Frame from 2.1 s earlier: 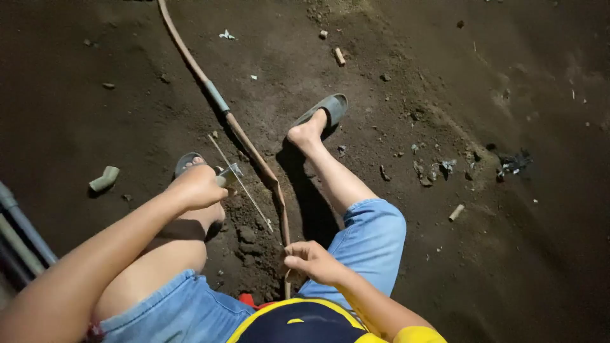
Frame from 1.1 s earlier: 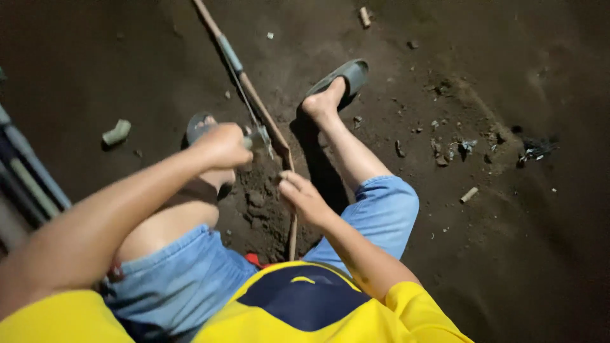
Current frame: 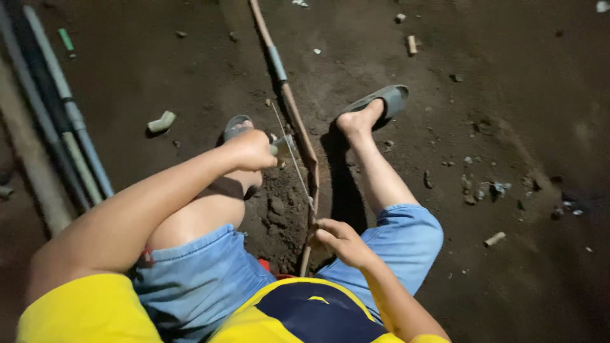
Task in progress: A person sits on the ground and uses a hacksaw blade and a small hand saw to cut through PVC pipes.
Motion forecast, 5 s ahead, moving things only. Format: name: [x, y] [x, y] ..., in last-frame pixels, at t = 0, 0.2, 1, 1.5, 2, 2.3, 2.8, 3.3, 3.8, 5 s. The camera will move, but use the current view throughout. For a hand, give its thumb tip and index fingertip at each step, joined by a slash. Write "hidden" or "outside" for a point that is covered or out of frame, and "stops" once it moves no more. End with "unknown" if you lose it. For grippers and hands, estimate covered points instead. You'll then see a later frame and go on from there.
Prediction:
small hand saw: [297, 168] [296, 177] [292, 173] [294, 174] [297, 170] [297, 174] [304, 179] [306, 187] [306, 171] [306, 169]
gray PVC pipe: [277, 146] [277, 149] [276, 147] [276, 148] [280, 156] [283, 157] [286, 156] [287, 154] [293, 158] [282, 143]
left hand: [276, 163]/[258, 163] [273, 164]/[264, 156] [271, 163]/[269, 165] [271, 162]/[258, 166] [277, 169]/[261, 168] [278, 170]/[262, 168] [281, 170]/[267, 168] [294, 170]/[272, 162] [285, 172]/[273, 169] [272, 156]/[263, 157]
right hand: [318, 232]/[313, 235] [312, 238]/[309, 240] [313, 241]/[303, 235] [313, 242]/[307, 227] [308, 233]/[300, 233] [310, 240]/[302, 229] [314, 236]/[305, 236] [318, 248]/[311, 250] [314, 227]/[305, 223] [325, 207]/[310, 205]

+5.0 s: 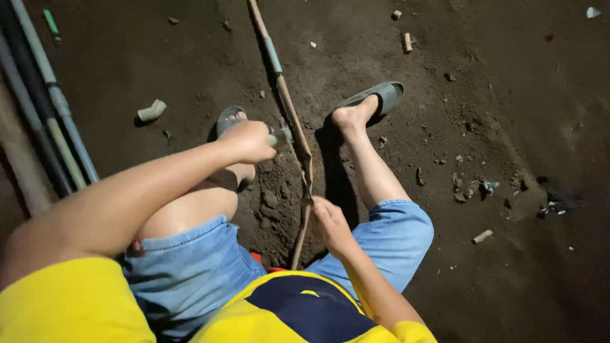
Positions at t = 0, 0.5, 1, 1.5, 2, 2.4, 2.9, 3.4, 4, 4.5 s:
small hand saw: [299, 166] [297, 160] [290, 157] [290, 145] [287, 141] [289, 137] [281, 129] [285, 130] [286, 131] [261, 129]
gray PVC pipe: [275, 139] [269, 123] [257, 117] [265, 117] [269, 119] [268, 118] [260, 116] [262, 113] [258, 111] [233, 114]
left hand: [265, 152]/[256, 152] [267, 140]/[252, 138] [255, 136]/[239, 127] [256, 135]/[245, 126] [273, 137]/[246, 128] [270, 137]/[247, 130] [263, 135]/[256, 130] [266, 133]/[253, 136] [261, 131]/[249, 131] [239, 135]/[214, 129]
right hand: [317, 205]/[302, 202] [316, 204]/[303, 201] [319, 206]/[305, 203] [309, 179]/[293, 180] [302, 187]/[288, 186] [302, 188]/[296, 172] [301, 185]/[298, 154] [297, 186]/[299, 154] [308, 182]/[304, 145] [292, 185]/[279, 145]

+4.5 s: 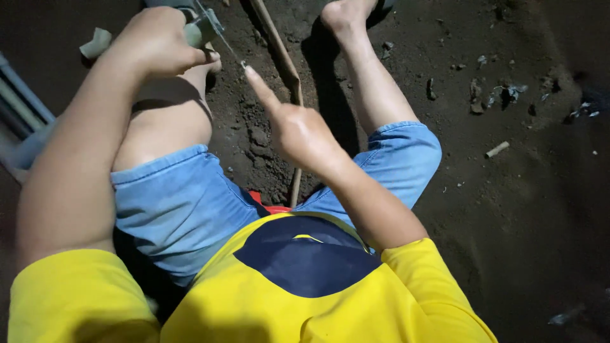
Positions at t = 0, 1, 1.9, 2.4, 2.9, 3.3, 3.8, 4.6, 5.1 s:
small hand saw: [229, 48] [238, 46] [245, 38] [243, 57] [239, 66] [239, 66] [231, 50] [229, 62] [222, 24]
gray PVC pipe: [197, 32] [211, 30] [230, 55] [217, 47] [210, 44] [207, 43] [192, 32] [197, 40] [207, 25]
left hand: [210, 62]/[178, 55] [220, 56]/[173, 16] [237, 79]/[220, 64] [225, 65]/[210, 51] [223, 70]/[204, 55] [222, 71]/[199, 57] [203, 60]/[189, 61] [211, 67]/[185, 50] [216, 52]/[182, 20]
right hand: [278, 121]/[256, 69] [279, 139]/[268, 88] [279, 141]/[267, 87] [284, 159]/[270, 103] [282, 160]/[267, 108] [282, 153]/[264, 101] [283, 141]/[267, 89] [278, 144]/[255, 95] [270, 121]/[259, 72]

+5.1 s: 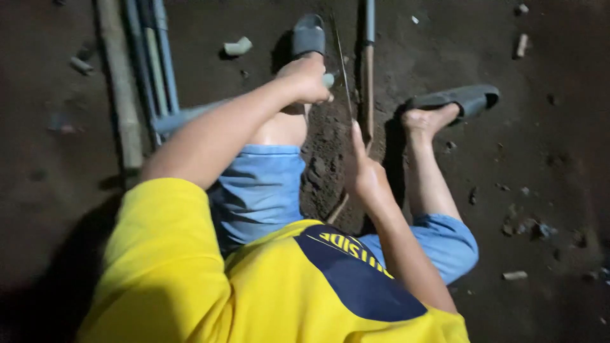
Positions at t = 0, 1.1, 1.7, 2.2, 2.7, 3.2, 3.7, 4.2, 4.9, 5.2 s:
small hand saw: [346, 86] [361, 83] [373, 109] [366, 91] [343, 114] [358, 108] [354, 98] [356, 107] [349, 102] [354, 96]
gray PVC pipe: [328, 81] [347, 91] [354, 95] [349, 107] [325, 100] [315, 99] [313, 98] [316, 89] [310, 88] [319, 97]
left hand: [326, 101]/[310, 72] [349, 106]/[334, 97] [353, 112]/[346, 107] [348, 123]/[338, 112] [333, 117]/[328, 95] [321, 116]/[297, 114] [312, 126]/[291, 109] [326, 108]/[294, 107] [321, 105]/[288, 105] [320, 121]/[296, 115]
right hand: [349, 165]/[357, 126] [361, 161]/[369, 119] [368, 178]/[378, 136] [367, 174]/[378, 135] [356, 184]/[349, 144] [363, 193]/[359, 152] [355, 180]/[353, 137] [364, 192]/[359, 150] [358, 193]/[354, 147] [358, 187]/[355, 143]

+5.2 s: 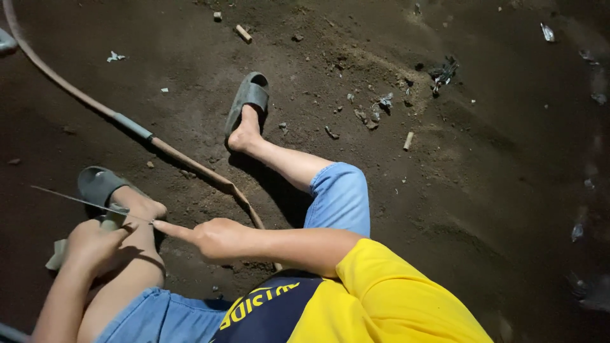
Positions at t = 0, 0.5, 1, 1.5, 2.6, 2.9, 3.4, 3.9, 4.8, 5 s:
small hand saw: [105, 209] [117, 220] [106, 212] [112, 209] [116, 207] [138, 212] [159, 210] [152, 203] stops
gray PVC pipe: [111, 222] [106, 229] [114, 227] [125, 222] [129, 221] [137, 221] [139, 215] [140, 210] [146, 206] [136, 206]
left hand: [135, 232]/[113, 251] [123, 236]/[110, 253] [130, 235]/[113, 252] [141, 229]/[124, 243] [148, 236]/[134, 242] [158, 237]/[142, 239] [153, 222]/[144, 226] [155, 223]/[144, 221] [161, 216]/[123, 211] [153, 214]/[140, 224]
right hand: [202, 243]/[159, 224] [216, 250]/[172, 232] [200, 249]/[159, 228] [207, 249]/[167, 222] [212, 243]/[169, 222] [210, 251]/[175, 223] [208, 240]/[195, 227] [203, 237]/[190, 223] [200, 231]/[189, 217] [204, 238]/[192, 222]

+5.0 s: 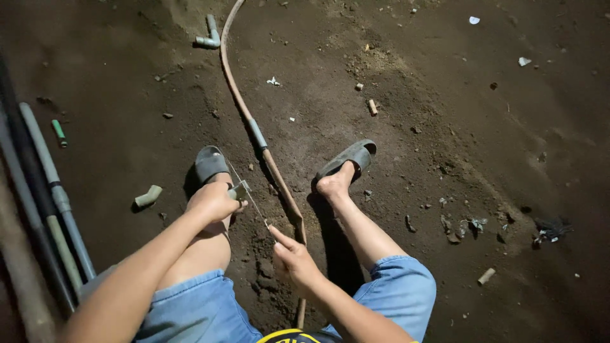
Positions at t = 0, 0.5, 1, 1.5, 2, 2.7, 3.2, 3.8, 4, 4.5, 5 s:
small hand saw: [252, 198] [247, 198] [252, 197] [253, 196] [252, 204] [266, 203] [263, 200] [259, 203] [261, 190] [260, 202] [264, 211]
gray PVC pipe: [235, 192] [228, 191] [238, 197] [236, 191] [228, 190] [244, 189] [246, 199] [238, 193] [251, 199] [241, 193] [238, 194]
left hand: [243, 205]/[228, 208] [238, 207]/[227, 189] [244, 211]/[228, 199] [242, 208]/[229, 189] [239, 200]/[225, 201] [248, 202]/[236, 198] [254, 214]/[237, 205] [249, 208]/[233, 200] [259, 216]/[244, 206] [250, 206]/[232, 204] [251, 208]/[236, 197]
right hand: [276, 247]/[269, 228] [274, 248]/[267, 229] [273, 241]/[269, 221] [275, 242]/[270, 223] [281, 254]/[273, 236] [286, 252]/[282, 231] [280, 241]/[276, 225] [282, 253]/[276, 233] [283, 238]/[278, 221] [284, 254]/[278, 235] [289, 260]/[284, 243]

